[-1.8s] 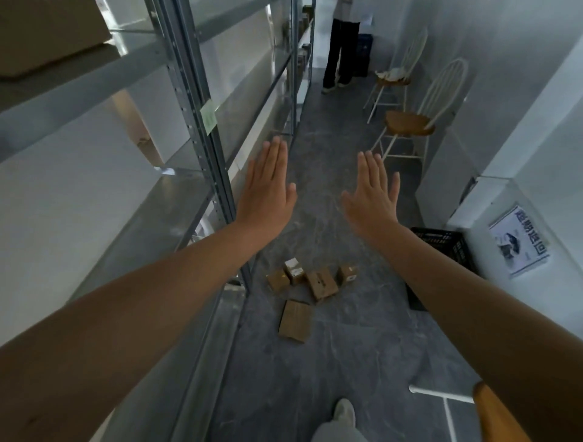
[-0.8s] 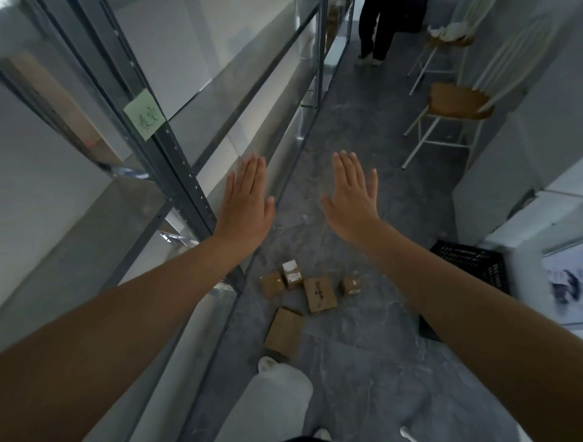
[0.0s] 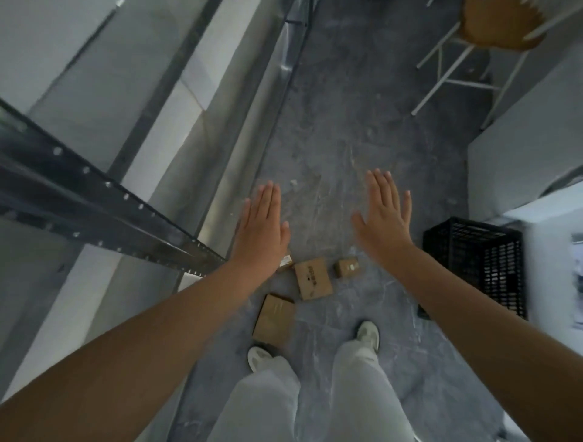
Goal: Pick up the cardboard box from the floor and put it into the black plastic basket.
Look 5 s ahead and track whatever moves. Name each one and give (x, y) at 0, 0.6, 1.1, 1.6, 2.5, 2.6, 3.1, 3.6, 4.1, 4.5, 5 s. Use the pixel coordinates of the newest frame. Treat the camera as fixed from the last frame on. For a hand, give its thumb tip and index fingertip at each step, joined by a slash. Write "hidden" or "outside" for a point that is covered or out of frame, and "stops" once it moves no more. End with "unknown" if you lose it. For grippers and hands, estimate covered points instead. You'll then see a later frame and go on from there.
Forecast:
small cardboard box with handwritten Chinese characters on its label: (347, 267) (347, 267) (351, 266) (369, 220) hidden hidden hidden hidden hidden hidden hidden
left hand: (284, 218)/(273, 183) (329, 273)/(327, 271) (343, 276)/(344, 269) (360, 224)/(369, 200) unknown
right hand: (360, 209)/(373, 170) (385, 260)/(387, 253) (362, 261)/(358, 268) (390, 211)/(384, 220) unknown

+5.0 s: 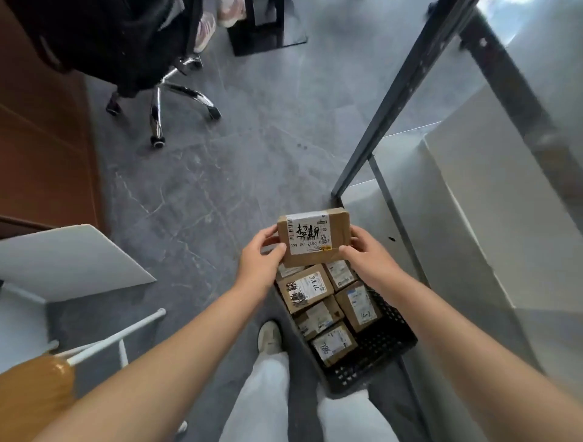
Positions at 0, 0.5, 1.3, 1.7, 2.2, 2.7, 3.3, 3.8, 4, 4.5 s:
small cardboard box with handwritten Chinese characters on its label: (313, 236) (302, 253) (285, 264) (287, 259) hidden hidden hidden hidden hidden hidden
left hand: (282, 246)/(281, 227) (284, 266)/(279, 260) (298, 282)/(282, 281) (293, 275)/(285, 263) outside unknown
right hand: (340, 246)/(335, 226) (317, 257)/(318, 242) (300, 269)/(302, 260) (316, 245)/(323, 220) unknown

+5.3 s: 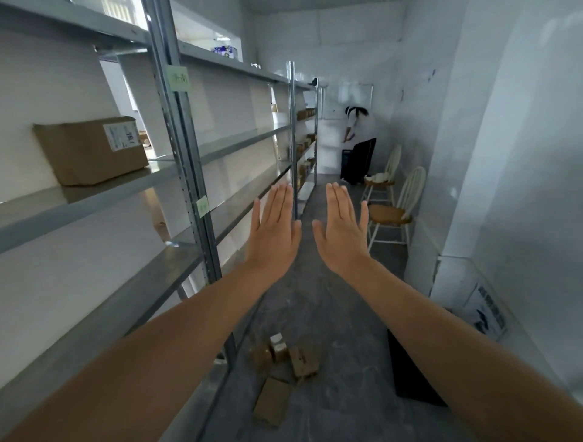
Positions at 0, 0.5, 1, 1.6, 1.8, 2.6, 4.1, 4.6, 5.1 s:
left hand: (295, 218)/(285, 186) (260, 190)/(252, 164) (247, 190)/(239, 167) (255, 164)/(249, 143) (264, 162)/(258, 141) (250, 169)/(244, 153) (251, 287)/(246, 285) (254, 360)/(252, 361) (258, 356)/(260, 355)
right hand: (320, 217)/(335, 182) (276, 185)/(289, 156) (258, 186)/(268, 161) (271, 170)/(280, 148) (276, 169)/(285, 149) (255, 174)/(262, 156) (271, 284)/(271, 274) (272, 355)/(273, 346) (269, 353)/(270, 356)

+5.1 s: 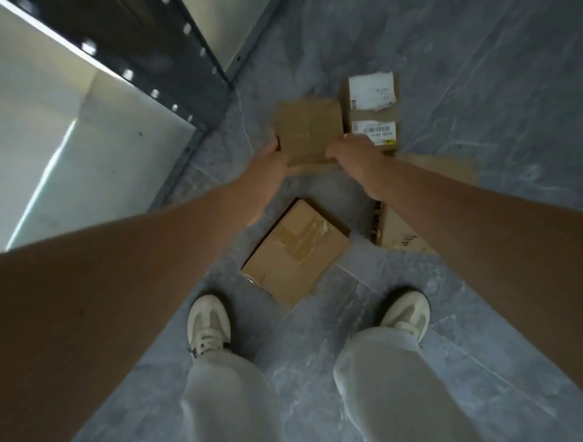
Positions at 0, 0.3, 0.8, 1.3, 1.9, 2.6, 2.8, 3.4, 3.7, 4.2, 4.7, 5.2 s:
small cardboard box with barcode label marked 9500: (310, 134) outside hidden hidden hidden hidden hidden hidden hidden hidden hidden hidden
left hand: (287, 157)/(297, 148) outside unknown
right hand: (330, 152)/(327, 156) outside unknown

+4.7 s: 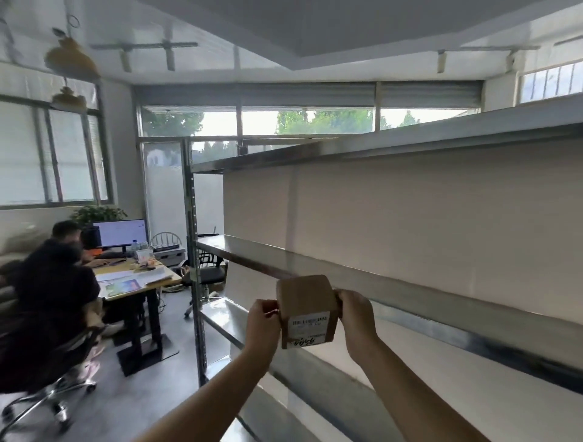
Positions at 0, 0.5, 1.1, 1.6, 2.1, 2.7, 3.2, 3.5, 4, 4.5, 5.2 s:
small cardboard box with barcode label marked 9500: (307, 311) (260, 320) (142, 300) (126, 299) (167, 276) (167, 288) (136, 288) (120, 298) (142, 308) (177, 304) (193, 328)
left hand: (279, 319)/(286, 310) (231, 313)/(242, 311) (142, 309)/(153, 308) (121, 307)/(131, 309) (143, 289)/(150, 289) (143, 302)/(141, 302) (130, 303)/(113, 294) (116, 315)/(113, 300) (135, 326)/(134, 312) (168, 325)/(165, 313) (184, 344)/(182, 336)
right hand: (340, 299)/(332, 303) (287, 325)/(280, 309) (194, 298)/(187, 292) (176, 302)/(161, 295) (187, 283)/(179, 277) (181, 294)/(174, 290) (166, 289)/(157, 285) (156, 295)/(147, 292) (173, 309)/(167, 309) (197, 306)/(190, 310) (210, 333)/(209, 335)

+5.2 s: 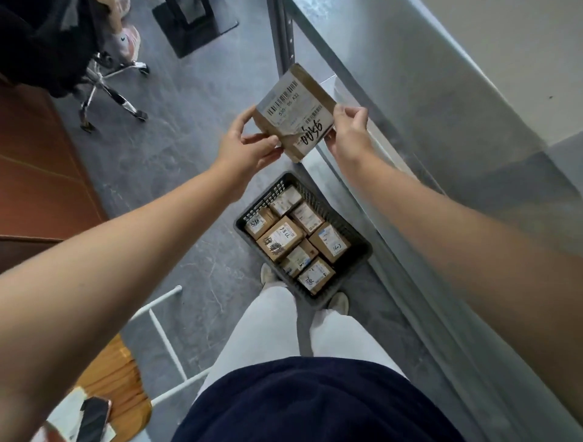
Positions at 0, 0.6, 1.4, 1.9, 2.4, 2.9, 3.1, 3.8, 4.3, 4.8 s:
small cardboard box with barcode label marked 9500: (295, 112) (293, 187) (305, 214) (303, 210) (290, 196) hidden hidden hidden hidden hidden
left hand: (277, 148)/(263, 113) (280, 195)/(274, 177) (290, 210)/(290, 208) (289, 202)/(287, 203) (264, 124)/(256, 115) unknown
right hand: (337, 109)/(336, 118) (301, 194)/(317, 186) (307, 209)/(323, 217) (306, 208)/(319, 211) (274, 133)/(273, 136) unknown

